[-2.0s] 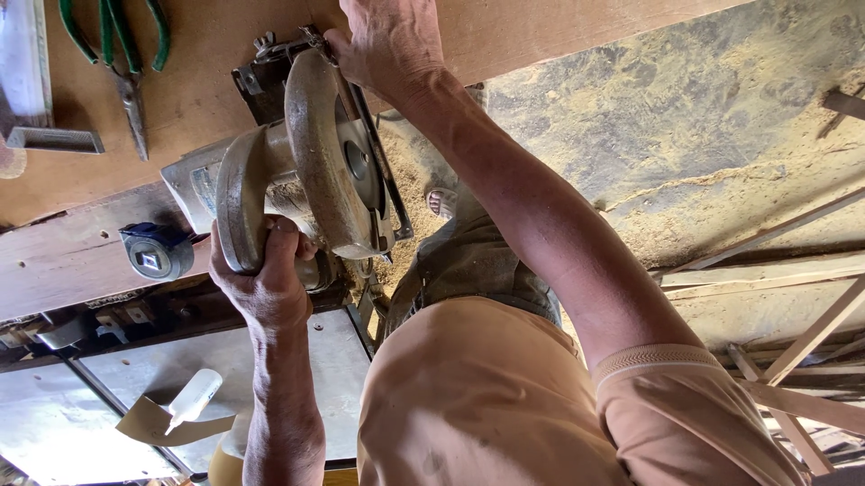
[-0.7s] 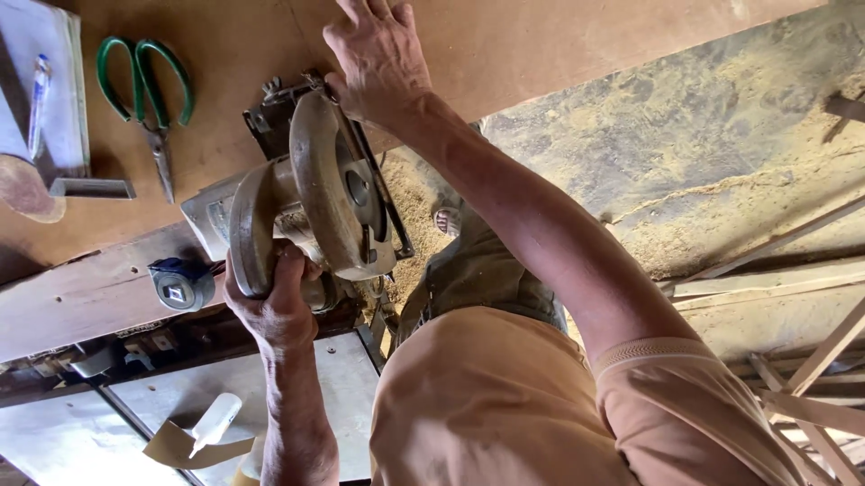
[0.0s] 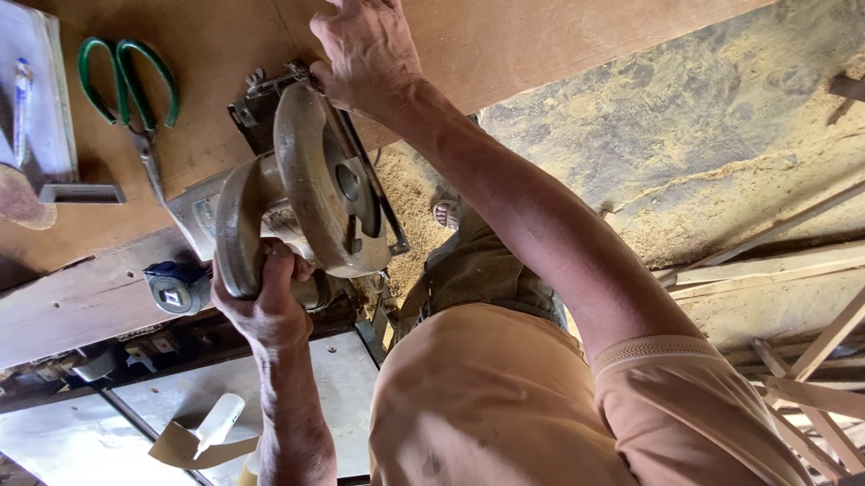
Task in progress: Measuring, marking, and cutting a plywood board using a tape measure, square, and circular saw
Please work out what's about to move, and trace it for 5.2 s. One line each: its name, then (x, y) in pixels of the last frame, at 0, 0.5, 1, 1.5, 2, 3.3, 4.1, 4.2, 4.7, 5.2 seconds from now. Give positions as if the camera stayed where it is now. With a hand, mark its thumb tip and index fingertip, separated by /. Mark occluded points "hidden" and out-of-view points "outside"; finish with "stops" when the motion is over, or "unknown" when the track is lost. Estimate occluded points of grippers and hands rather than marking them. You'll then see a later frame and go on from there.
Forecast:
circular saw: (286, 186) (283, 181) (281, 175) (280, 171) (282, 172) (270, 158) (265, 150) stops
left hand: (286, 248)/(279, 258) (284, 244)/(273, 254) (281, 235)/(266, 252) (277, 230)/(265, 248) (284, 237)/(283, 247) (270, 224)/(261, 234) (265, 216)/(256, 226) (263, 216)/(261, 219) (261, 209)/(246, 177) (259, 209)/(249, 218)
right hand: (319, 62)/(337, 50) (314, 61)/(333, 40) (310, 56)/(332, 35) (306, 52)/(333, 31) (307, 52)/(332, 38) (304, 34)/(335, 30) (300, 21)/outside (287, 19)/outside (270, 68)/(279, 92) (269, 30)/(307, 1)

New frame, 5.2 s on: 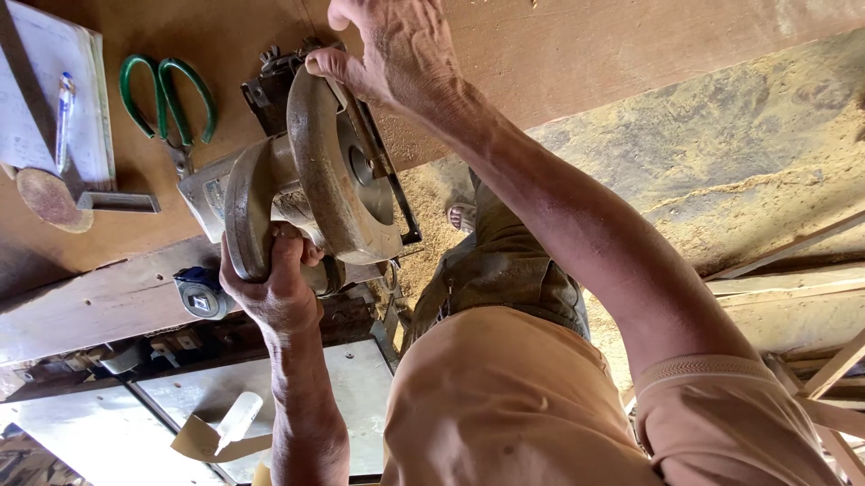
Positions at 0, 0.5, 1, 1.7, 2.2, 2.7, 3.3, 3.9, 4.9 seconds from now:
circular saw: (297, 175) (298, 168) (299, 157) (296, 148) (292, 148) (290, 144) (286, 134) (279, 120) (269, 104)
left hand: (293, 232)/(284, 241) (297, 227)/(290, 231) (305, 210)/(297, 203) (291, 216)/(276, 193) (284, 214)/(270, 217) (280, 210)/(265, 202) (280, 202)/(264, 181) (271, 187)/(257, 177) (258, 169)/(246, 170)
right hand: (311, 63)/(346, 29) (303, 51)/(326, 52) (302, 294)/(268, 291) (404, 77)/(392, 62) (330, 22)/(348, 22) (330, 13)/(353, 23) (321, 11)/(349, 15) outside/(346, 5) (320, 2)/(344, 2)

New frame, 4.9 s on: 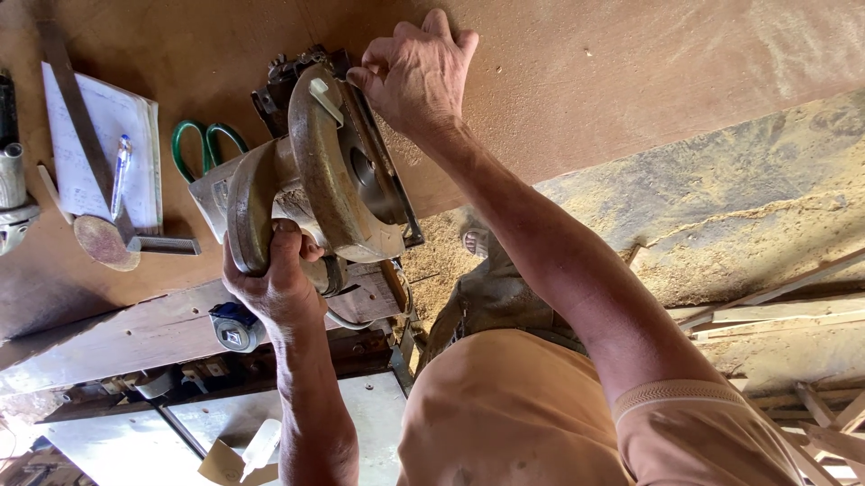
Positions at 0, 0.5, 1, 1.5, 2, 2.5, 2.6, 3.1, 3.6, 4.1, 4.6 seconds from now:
circular saw: (303, 169) (299, 158) (294, 147) (286, 135) (281, 125) (277, 117) (278, 116) (270, 100) (269, 93) (269, 92) (259, 75)
left hand: (292, 226)/(280, 226) (287, 217)/(278, 225) (281, 204)/(275, 219) (274, 193)/(264, 197) (263, 176)/(257, 187) (260, 170)/(252, 179) (260, 168)/(252, 176) (253, 155)/(245, 157) (258, 147)/(249, 143) (259, 152)/(243, 136) (252, 132)/(235, 117)
right hand: (348, 73)/(369, 71) (350, 72)/(370, 74) (354, 70)/(369, 73) (356, 66)/(370, 74) (371, 66)/(380, 75) (417, 207)/(395, 152) (414, 204)/(392, 152) (407, 194)/(396, 161) (403, 188)/(398, 163) (400, 184)/(398, 162) (395, 171)/(399, 164)

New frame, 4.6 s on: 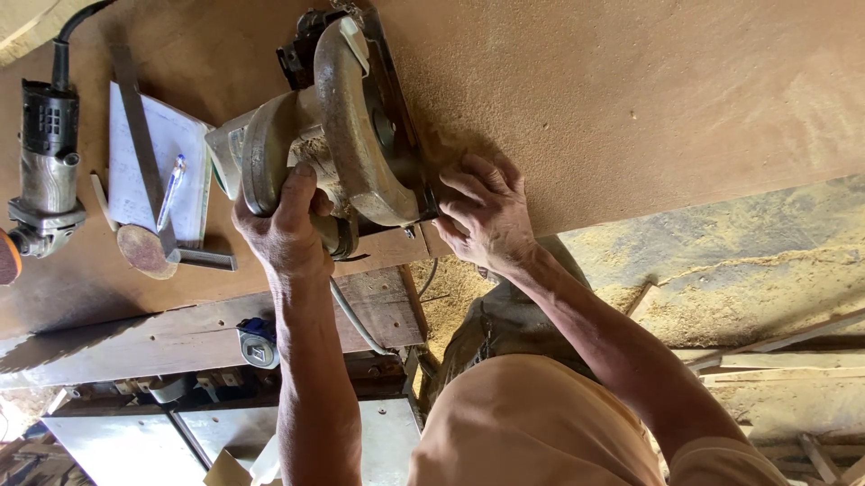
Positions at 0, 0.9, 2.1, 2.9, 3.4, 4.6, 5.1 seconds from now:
circular saw: (323, 121) (315, 102) (303, 75) (297, 75) (298, 66) (292, 53) (285, 49)
left hand: (310, 172)/(296, 158) (302, 155)/(291, 136) (284, 126)/(272, 107) (280, 114)/(274, 106) (279, 110)/(272, 99) (277, 100)/(261, 77) (271, 89)/(255, 73)
right hand: (434, 212)/(439, 206) (432, 198)/(445, 209) (429, 184)/(446, 199) (429, 178)/(434, 176) (427, 177)/(436, 180) (425, 166)/(438, 175) (425, 159)/(438, 171)

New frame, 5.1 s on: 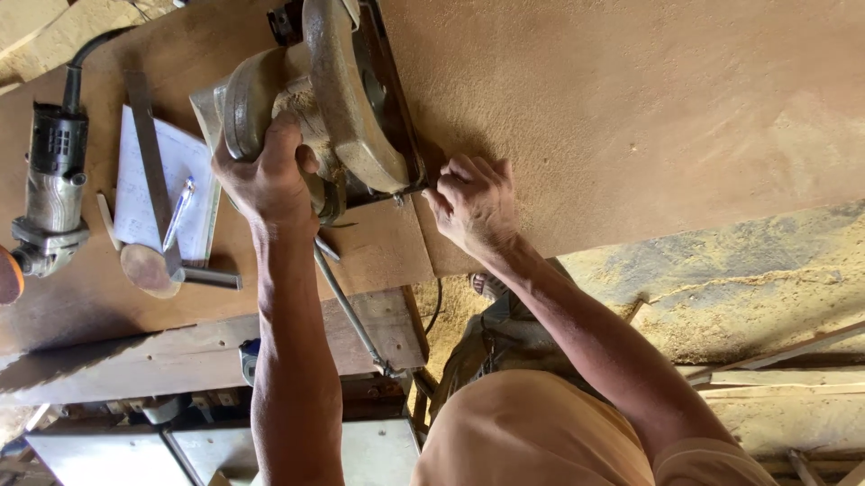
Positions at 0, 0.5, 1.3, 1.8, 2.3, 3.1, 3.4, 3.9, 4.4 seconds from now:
circular saw: (308, 84) hidden hidden (316, 134) (319, 130) (317, 122) (315, 121) (309, 113) (308, 113)
right hand: (435, 185)/(447, 198) (453, 354)/(465, 357) (457, 420)/(466, 420) (525, 230)/(521, 220) (502, 221)/(462, 191) (509, 250)/(465, 196) (474, 187)/(464, 156) (302, 212)/(260, 151) (293, 176)/(253, 124)

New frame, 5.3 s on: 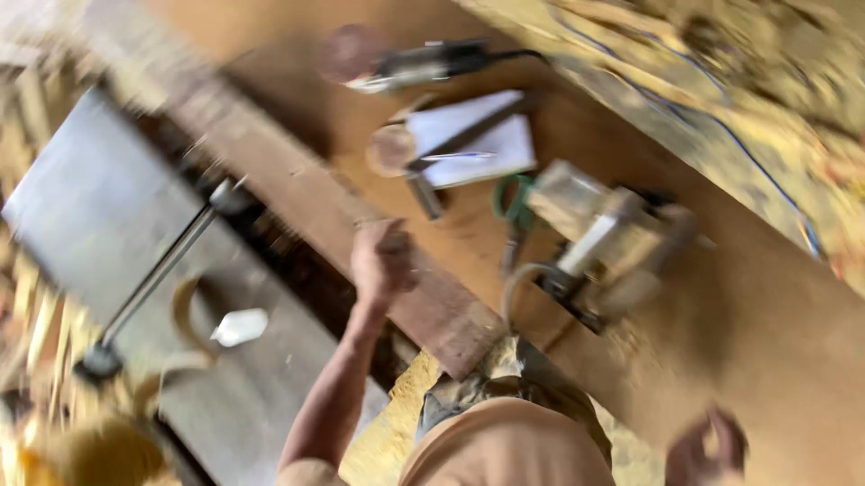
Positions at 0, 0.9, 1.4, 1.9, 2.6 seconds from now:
circular saw: (608, 243) (608, 243) (608, 243) (625, 237) (625, 234)
left hand: (406, 232)/(405, 232) (266, 307)/(221, 321) (351, 341)/(341, 357) (614, 252)/(595, 231) (623, 257)/(626, 245)
right hand: (710, 408)/(710, 402) (559, 364)/(586, 320) (574, 356)/(584, 315) (586, 368)/(598, 335) (722, 205)/(652, 200)

